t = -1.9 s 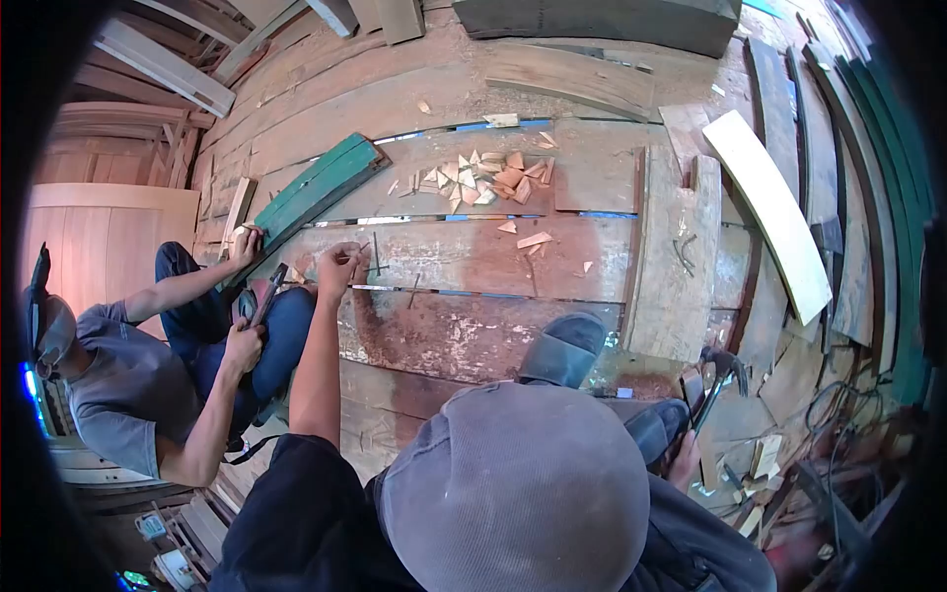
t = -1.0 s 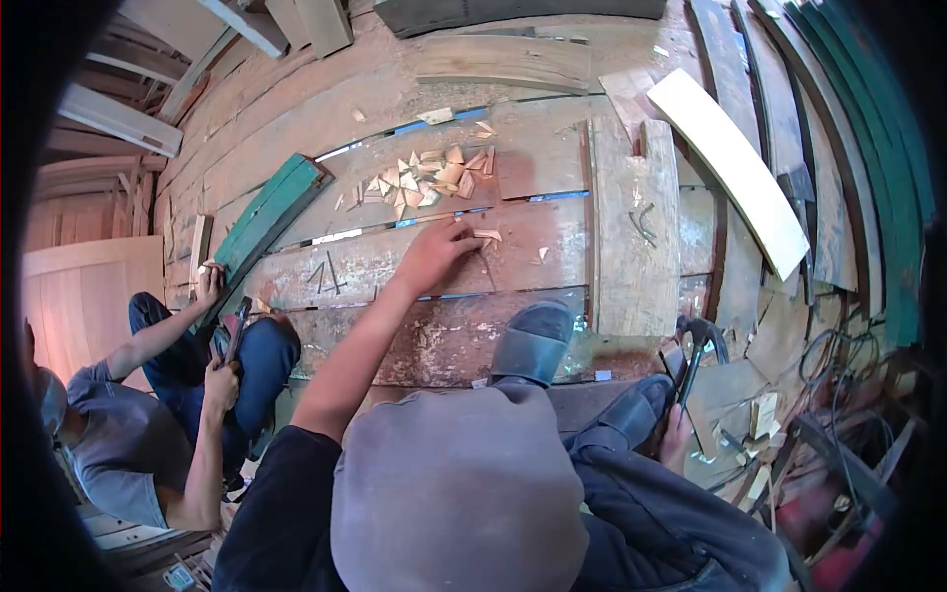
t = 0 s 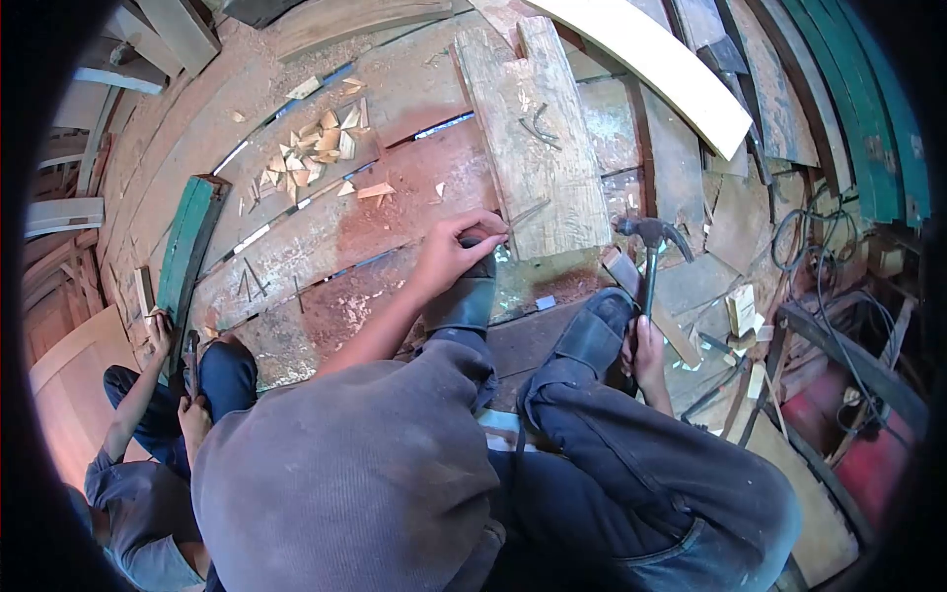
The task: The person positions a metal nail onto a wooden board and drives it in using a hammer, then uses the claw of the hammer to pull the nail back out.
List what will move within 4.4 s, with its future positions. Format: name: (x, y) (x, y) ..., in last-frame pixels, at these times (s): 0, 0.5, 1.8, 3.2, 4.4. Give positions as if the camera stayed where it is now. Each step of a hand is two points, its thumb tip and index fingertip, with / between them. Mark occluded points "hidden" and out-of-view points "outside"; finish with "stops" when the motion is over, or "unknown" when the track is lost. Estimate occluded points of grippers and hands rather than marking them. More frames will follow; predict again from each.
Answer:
claw hammer with black handle: (651, 269) (652, 268) (651, 270) (577, 308) (594, 299)
long metal nail: (527, 213) (532, 219) (538, 234) (524, 238) (526, 228)
right hand: (644, 318)/(631, 337) (645, 317)/(632, 337) (645, 317)/(633, 337) (587, 357)/(596, 344) (588, 355)/(597, 345)

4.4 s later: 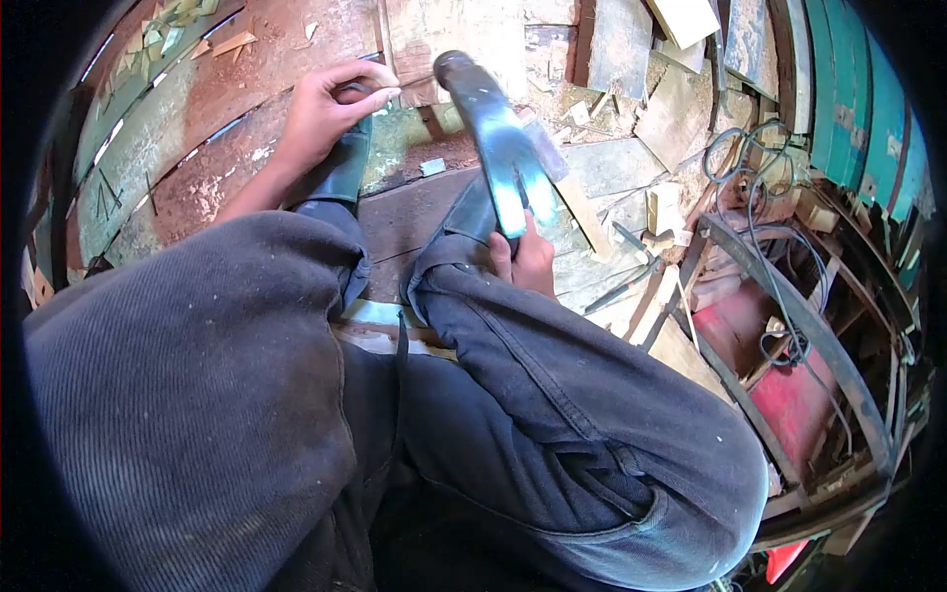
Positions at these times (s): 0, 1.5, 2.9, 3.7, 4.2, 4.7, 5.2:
claw hammer with black handle: (500, 160) (501, 149) (499, 145) (470, 150) (469, 149) (496, 155) (493, 158)
right hand: (489, 232)/(501, 220) (487, 229)/(499, 217) (493, 226)/(496, 227) (476, 217)/(488, 215) (478, 217)/(488, 216) (488, 226)/(496, 221) (482, 231)/(496, 221)

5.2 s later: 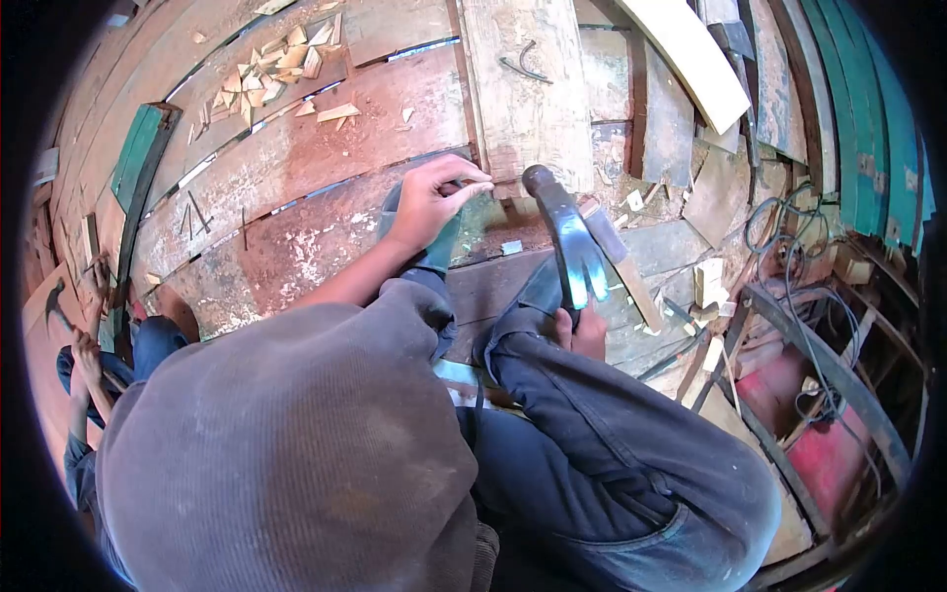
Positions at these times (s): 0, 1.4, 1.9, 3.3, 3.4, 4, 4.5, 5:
claw hammer with black handle: (565, 244) (579, 236) (592, 252) (611, 229) (612, 229) (610, 229) (607, 233) (612, 227)
long metal nail: (506, 182) (514, 178) (524, 171) (526, 188) (523, 195) (530, 188) hidden hidden
left hand: (483, 188)/(486, 178) (488, 194)/(492, 182) (490, 192)/(493, 181) (494, 196)/(492, 182) (495, 198)/(494, 184) (497, 206)/(499, 189) (194, 42)/(195, 13) (216, 27)/(226, 14)
right hand: (554, 306)/(565, 298) (567, 303)/(574, 293) (568, 313)/(574, 298) (590, 292)/(578, 298) stops

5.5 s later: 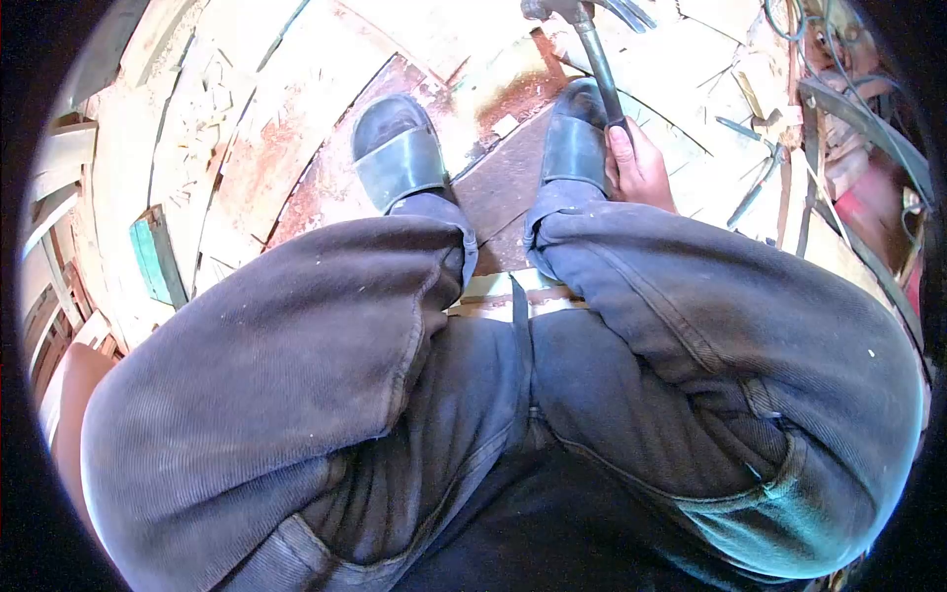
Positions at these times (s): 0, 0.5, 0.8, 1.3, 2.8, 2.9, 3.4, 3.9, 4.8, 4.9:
long metal nail: hidden hidden hidden hidden (476, 12) (471, 6) (479, 146) (479, 157) stops
right hand: (614, 127)/(604, 143) (615, 128)/(603, 145) (612, 128)/(604, 148) (611, 127)/(597, 134) (624, 109)/(613, 135) stops

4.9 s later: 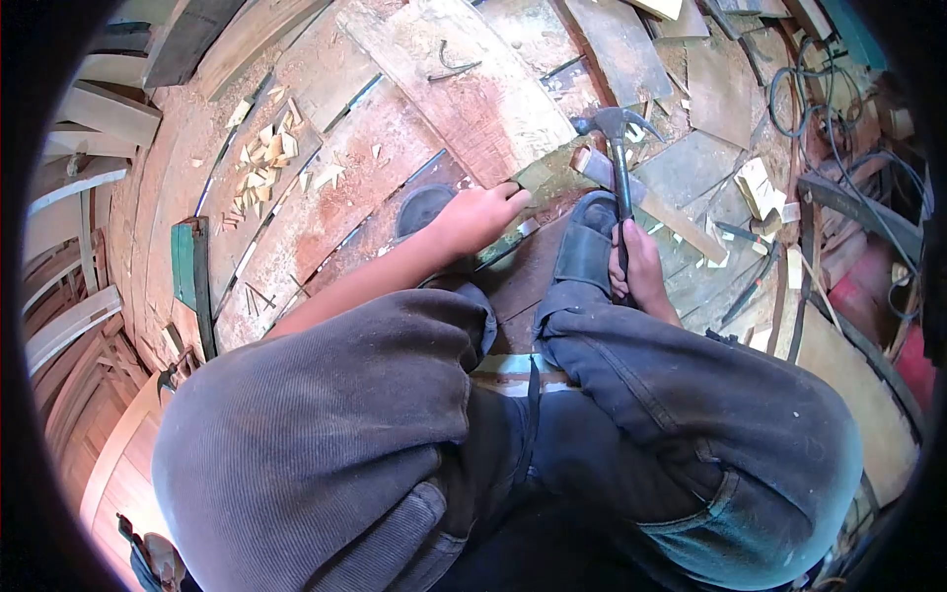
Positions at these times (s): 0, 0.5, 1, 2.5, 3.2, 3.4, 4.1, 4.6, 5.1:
claw hammer with black handle: (620, 166) (620, 166) (620, 166) (613, 168) (574, 194) (555, 181) (560, 177) (567, 184) (550, 197)
long metal nail: (500, 253) (560, 156) (534, 127) (499, 144) (485, 155) (479, 158) (482, 156) (481, 158) (476, 163)
left hand: (506, 213)/(522, 198) (521, 142)/(520, 117) (489, 141)/(482, 121) (470, 156)/(463, 145) (461, 175)/(457, 174) (462, 176)/(453, 176) stops
right hand: (630, 222)/(617, 243) (630, 221)/(617, 242) (632, 221)/(617, 244) (616, 239)/(618, 248) (589, 260)/(597, 249) (582, 251)/(591, 235) (587, 244)/(597, 227) (584, 255)/(595, 233) (580, 256)/(590, 242)

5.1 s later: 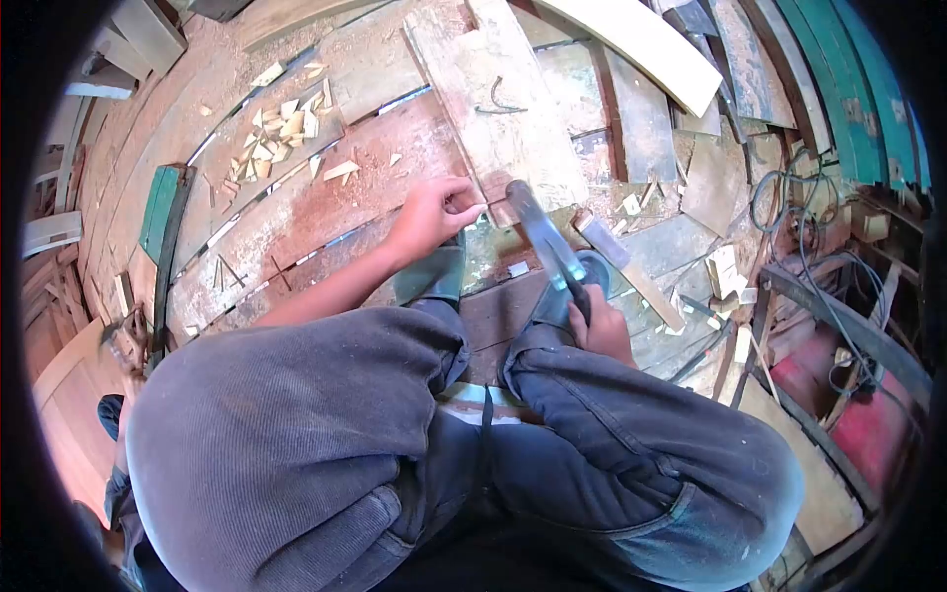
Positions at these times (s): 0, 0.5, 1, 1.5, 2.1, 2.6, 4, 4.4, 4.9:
claw hammer with black handle: (553, 249) (599, 229) (601, 228) (601, 226) (603, 226) (604, 227) (607, 226) (608, 225) (548, 259)
long metal nail: (497, 201) (501, 189) (507, 175) (493, 182) (489, 200) (484, 214) (501, 214) (501, 214) (492, 209)
left hand: (480, 210)/(469, 206) (475, 194)/(475, 191) (472, 164)/(482, 154) (476, 160)/(490, 146) (480, 173)/(492, 159) (472, 213)/(469, 213) (477, 204)/(479, 205) stops
right hand: (569, 305)/(580, 295) (590, 293)/(589, 293) (591, 291)/(588, 295) (593, 291)/(589, 294) (594, 291)/(590, 288) (595, 290)/(589, 290) (597, 289)/(589, 290) (597, 289)/(591, 288) (567, 321)/(577, 307)

